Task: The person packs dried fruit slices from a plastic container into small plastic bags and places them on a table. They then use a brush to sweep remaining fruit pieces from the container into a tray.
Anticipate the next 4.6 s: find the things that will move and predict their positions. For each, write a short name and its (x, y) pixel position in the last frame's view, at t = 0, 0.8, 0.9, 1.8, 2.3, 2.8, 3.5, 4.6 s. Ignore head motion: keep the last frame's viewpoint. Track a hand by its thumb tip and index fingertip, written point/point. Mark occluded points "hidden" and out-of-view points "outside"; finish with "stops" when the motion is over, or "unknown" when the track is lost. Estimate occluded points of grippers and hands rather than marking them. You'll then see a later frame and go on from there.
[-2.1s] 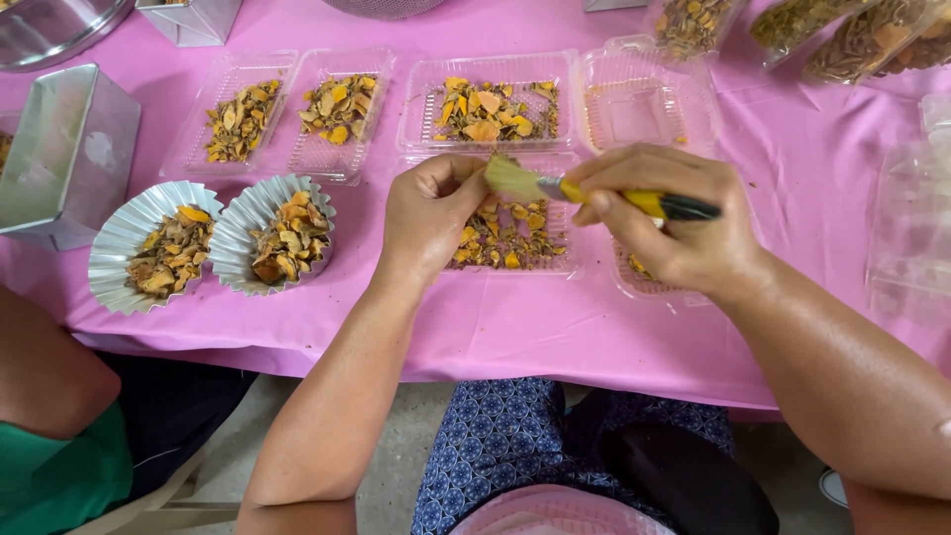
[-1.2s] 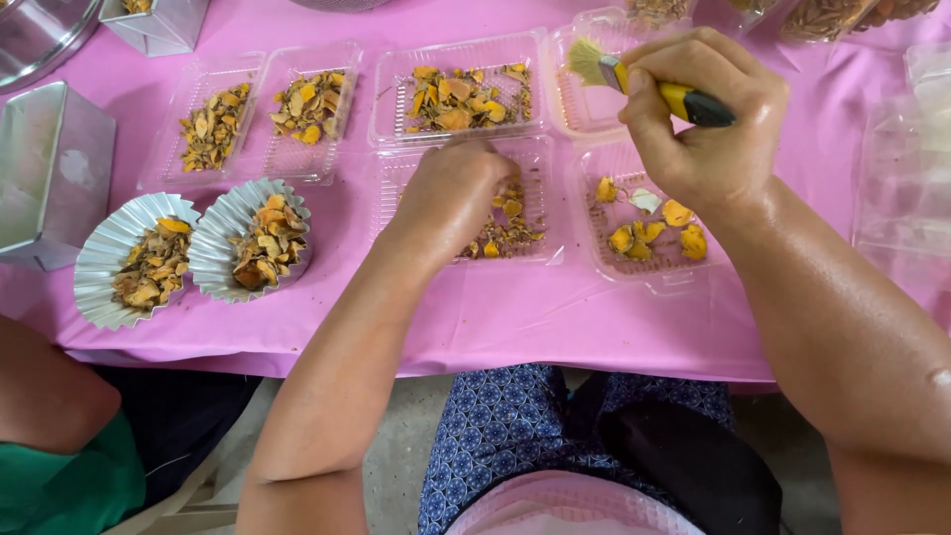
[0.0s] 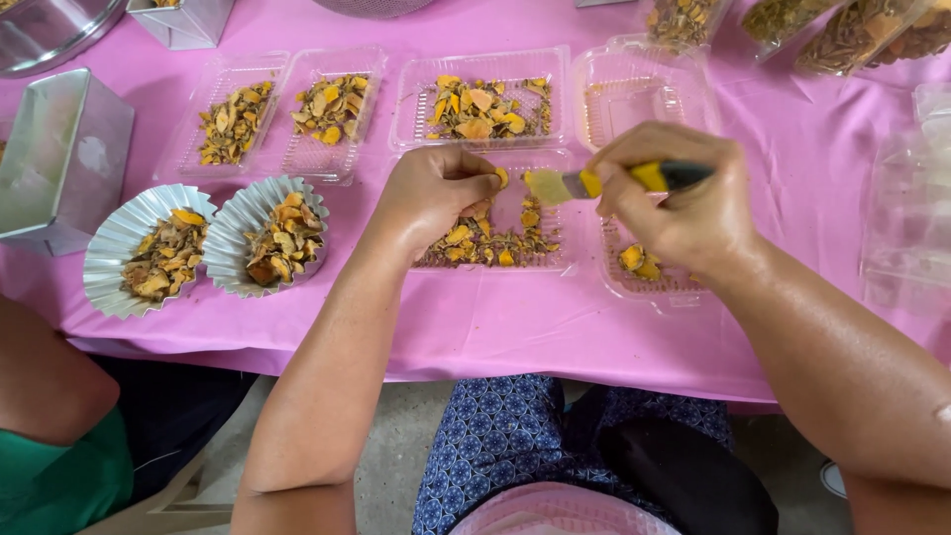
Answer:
yellow-handled paintbrush: (617, 180) (653, 120) (627, 150) (741, 64) (732, 66) (707, 85) (633, 139) (710, 77)
round yellow dried slice: (499, 177) (492, 162) (485, 155) (554, 161) hidden hidden hidden hidden
left hand: (499, 183)/(499, 185) (490, 169)/(491, 152) (488, 165)/(486, 145) (558, 177)/(565, 166) (543, 184)/(619, 171) (510, 208)/(522, 198) (491, 169)/(498, 162) (514, 234)/(503, 232)
right hand: (603, 166)/(590, 169) (666, 106)/(653, 105) (637, 137)/(623, 142) (749, 33)/(728, 55) (740, 36)/(762, 26) (705, 58)/(699, 79) (630, 126)/(616, 130) (713, 49)/(702, 70)

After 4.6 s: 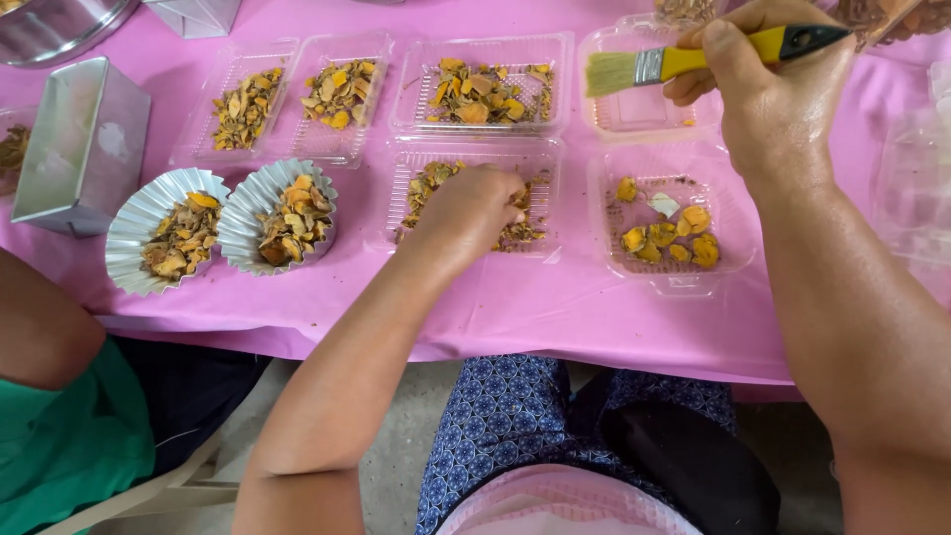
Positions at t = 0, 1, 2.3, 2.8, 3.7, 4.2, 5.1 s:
yellow-handled paintbrush: (710, 56) (607, 138) (700, 58) (692, 64) (614, 158) (651, 108) (725, 45)
left hand: (517, 218)/(507, 216) (481, 187)/(489, 175) (402, 196)/(462, 176) (428, 176)/(428, 184) (488, 167)/(493, 181) (478, 173)/(488, 151) (585, 180)/(607, 175)
right hand: (712, 28)/(702, 50) (606, 140)/(586, 128) (698, 34)/(687, 51) (690, 39)/(691, 58) (601, 156)/(587, 158) (645, 87)/(638, 97) (733, 17)/outside

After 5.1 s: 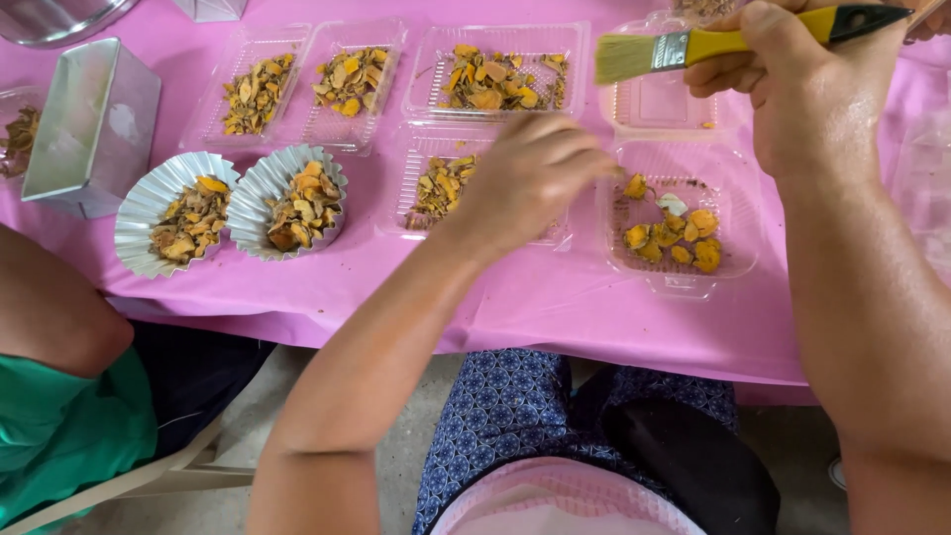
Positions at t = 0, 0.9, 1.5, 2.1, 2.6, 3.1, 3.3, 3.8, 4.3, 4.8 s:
yellow-handled paintbrush: (743, 39) (711, 59) (618, 125) (628, 97) (656, 119) (761, 30) (744, 37) (719, 51) (711, 57) (707, 60)
pale oblong dried slice: hidden hidden (487, 150) (490, 139) (534, 140) (587, 178) (606, 192) (649, 223) stops
left hand: (596, 173)/(619, 168) (413, 187)/(445, 179) (483, 161)/(487, 154) (483, 154)/(486, 139) (513, 160)/(529, 152) (603, 180)/(634, 168) (629, 216)/(675, 206) (515, 230)/(523, 194) (482, 199)/(479, 195) (477, 189)/(512, 189)
right hand: (753, 10)/outside (703, 37)/(695, 52) (618, 142)/(602, 141) (620, 109)/(607, 102) (645, 104)/(634, 109) (760, 4)/(750, 22) (745, 9)/(739, 21) (714, 29)/(707, 44) (711, 42)/(690, 50) (706, 44)/(685, 52)

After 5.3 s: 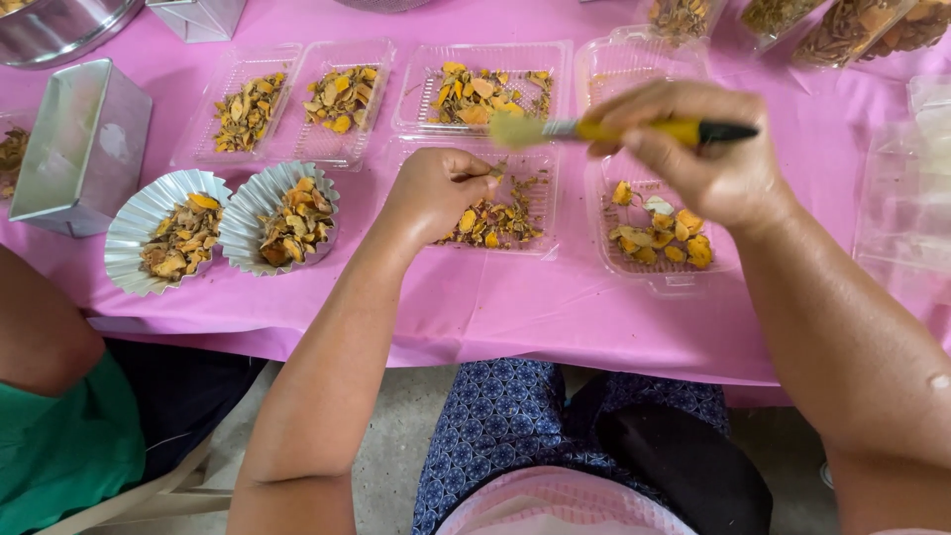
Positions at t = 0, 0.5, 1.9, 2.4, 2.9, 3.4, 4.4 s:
yellow-handled paintbrush: (621, 131) (598, 148) (740, 41) (731, 47) (714, 57) (698, 62) (631, 106)
left hand: (496, 181)/(500, 185) (497, 175)/(506, 173) (656, 223)/(654, 217) (496, 172)/(480, 203) (391, 199)/(435, 201) (427, 184)/(424, 202) (496, 165)/(504, 154)
right hand: (624, 137)/(605, 132) (593, 151)/(576, 142) (741, 18)/(732, 31) (728, 26)/(721, 38) (711, 39)/(698, 49) (692, 42)/(684, 59) (639, 92)/(632, 95)

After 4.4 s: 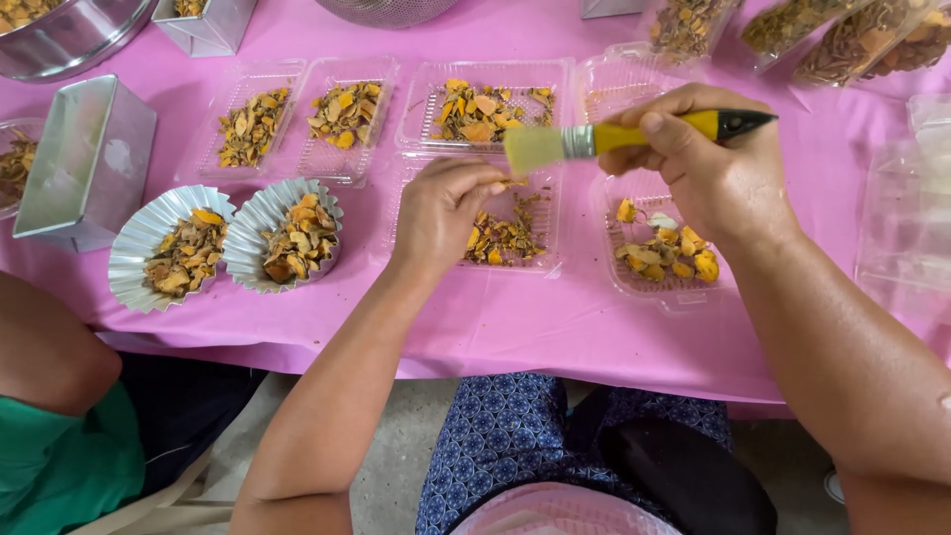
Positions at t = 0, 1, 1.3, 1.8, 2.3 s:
yellow-handled paintbrush: (636, 135) (647, 171) (735, 80) (714, 88) (700, 97)
orange dried slice: (516, 181) (529, 214) (609, 196) hidden hidden
left hand: (501, 187)/(508, 177) (518, 193)/(518, 199) (588, 189)/(612, 188) (537, 194)/(559, 178) (467, 250)/(481, 230)
right hand: (644, 123)/(637, 125) (633, 158)/(620, 165) (737, 58)/(755, 58) (709, 65)/(719, 75) (696, 75)/(698, 84)

